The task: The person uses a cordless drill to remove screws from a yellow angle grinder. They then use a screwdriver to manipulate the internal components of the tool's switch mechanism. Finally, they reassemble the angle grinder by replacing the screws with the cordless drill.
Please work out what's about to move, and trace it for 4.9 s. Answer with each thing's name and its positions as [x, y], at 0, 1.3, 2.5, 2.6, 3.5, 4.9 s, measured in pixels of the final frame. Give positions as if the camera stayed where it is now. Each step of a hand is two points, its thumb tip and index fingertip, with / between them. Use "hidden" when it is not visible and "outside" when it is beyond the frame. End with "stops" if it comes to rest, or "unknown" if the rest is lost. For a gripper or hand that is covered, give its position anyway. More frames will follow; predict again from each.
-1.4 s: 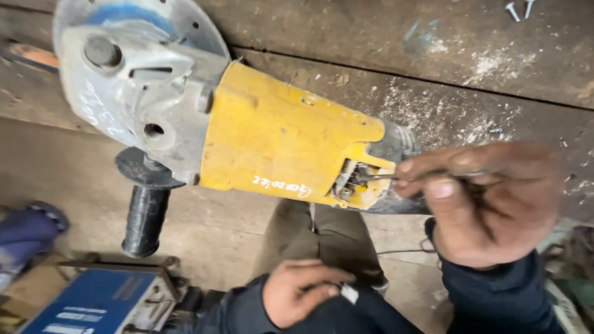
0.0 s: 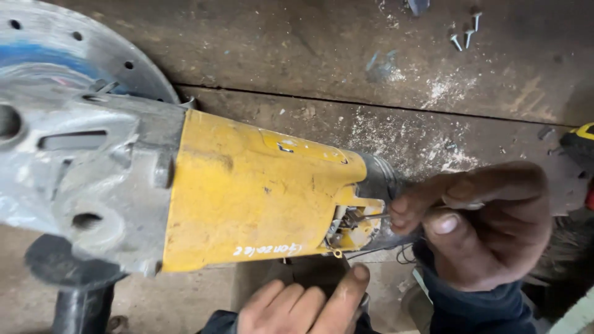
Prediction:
thin bent metal pick: [418, 212] [442, 210] [412, 224] [413, 220] [409, 214] [428, 224]
gray carbon brush with wire lead: hidden [329, 314] hidden hidden [357, 237] [361, 232]
left hand: [341, 292]/[359, 266] [322, 324]/[327, 303] [319, 318]/[332, 308] [326, 313]/[346, 303] [341, 261]/[363, 253] [345, 257]/[367, 243]
right hand: [442, 212]/[467, 184] [465, 214]/[478, 180] [427, 220]/[447, 196] [427, 219]/[446, 201] [420, 213]/[434, 192] [438, 219]/[440, 200]

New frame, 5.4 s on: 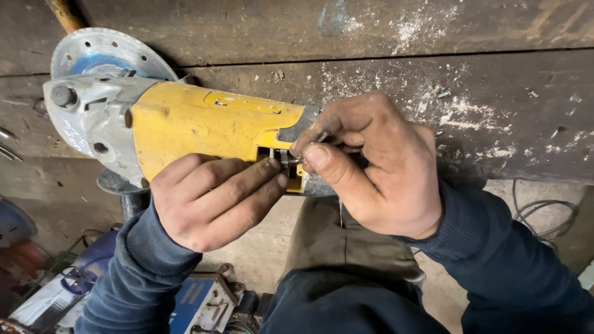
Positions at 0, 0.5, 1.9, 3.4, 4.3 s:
thin bent metal pick: [309, 148] [312, 148] [315, 164] [325, 206] hidden
left hand: [264, 185]/[283, 175] [270, 186]/[281, 178] [271, 205]/[286, 194] [304, 220]/[313, 125] [302, 217]/[271, 150]
right hand: [317, 147]/[331, 126] [312, 149]/[325, 129] [318, 163]/[327, 140] [332, 210]/[336, 179] [308, 220]/[316, 205]

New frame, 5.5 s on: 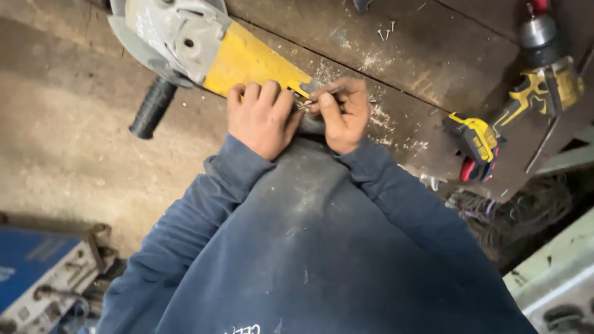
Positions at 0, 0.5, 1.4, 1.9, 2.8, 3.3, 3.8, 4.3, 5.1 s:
gray carbon brush with wire lead: hidden hidden hidden hidden hidden hidden hidden [299, 157] [276, 144]
left hand: [300, 111]/[286, 99] [295, 117]/[284, 108] [292, 109]/[284, 103] [292, 112]/[281, 113] [292, 114]/[279, 116] [291, 113]/[278, 113] [284, 116]/[273, 116] [299, 166]/[291, 157] [257, 151]/[283, 153]

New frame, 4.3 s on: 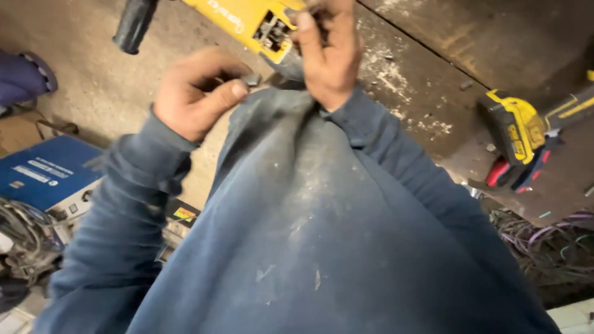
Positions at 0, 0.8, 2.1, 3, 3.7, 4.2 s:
thin bent metal pick: hidden [307, 19] [317, 14] stops
gray carbon brush with wire lead: [251, 81] [221, 52] [206, 29] [230, 71] [225, 92] [221, 100]
left hand: [244, 90]/[243, 79] [177, 47]/[225, 67] [171, 27]/[204, 41] [189, 47]/[179, 12] [178, 51]/[185, 29] [184, 57]/[183, 32]
right hand: [304, 17]/[311, 5] [315, 11]/[330, 1] [327, 2]/outside [332, 3]/outside stops

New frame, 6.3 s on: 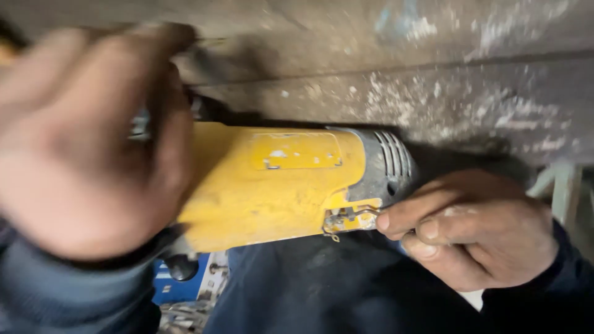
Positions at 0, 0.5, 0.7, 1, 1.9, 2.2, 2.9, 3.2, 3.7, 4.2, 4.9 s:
thin bent metal pick: [373, 212] [376, 249] [371, 248] [379, 244] [414, 265] [412, 263] [403, 256] [402, 257] [400, 257] [405, 255] [411, 256]
dark carbon brush with wire lead: hidden hidden hidden hidden [337, 285] [339, 271] [342, 252] [352, 272] [349, 262] hidden hidden
left hand: [125, 99]/[148, 52] outside outside unknown
right hand: [415, 238]/[439, 216] [419, 262]/[429, 256] [416, 261]/[424, 258] [405, 246]/[393, 244] [434, 272]/[455, 243] [430, 272]/[445, 243] [418, 256]/[432, 233] [418, 256]/[431, 235] [416, 256]/[429, 235] [419, 259]/[432, 234] [424, 261]/[436, 234]

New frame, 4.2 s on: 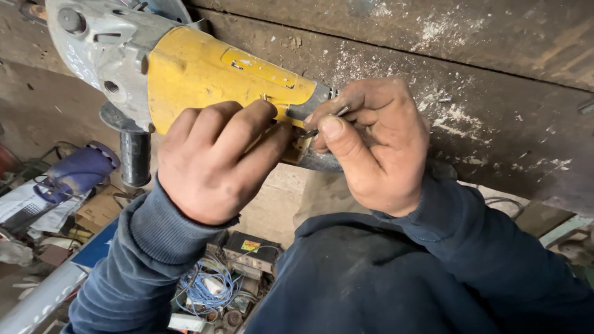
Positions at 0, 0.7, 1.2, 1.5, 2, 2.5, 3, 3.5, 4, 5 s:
thin bent metal pick: [325, 123] [329, 127] [332, 122] [328, 128] [321, 135] [322, 137] [324, 139] [323, 139] [323, 135] [318, 140]
dark carbon brush with wire lead: hidden hidden hidden [269, 189] [278, 178] [280, 171] [287, 157] [288, 151] [280, 151] hidden
left hand: [269, 150]/[283, 122] [269, 150]/[270, 133] [260, 157]/[264, 138] [243, 210]/[244, 189] [279, 192]/[262, 165] [286, 179]/[270, 166] [291, 165]/[276, 155] [295, 161]/[279, 151] [267, 156]/[247, 136] [273, 139]/[276, 91]
right hand: [334, 123]/[348, 108] [338, 127]/[350, 107] [339, 125]/[351, 105] [339, 129]/[351, 110] [332, 132]/[351, 117] [335, 133]/[352, 117] [337, 138]/[349, 121] [337, 137]/[348, 122] [336, 137]/[348, 120] [332, 135]/[350, 120]

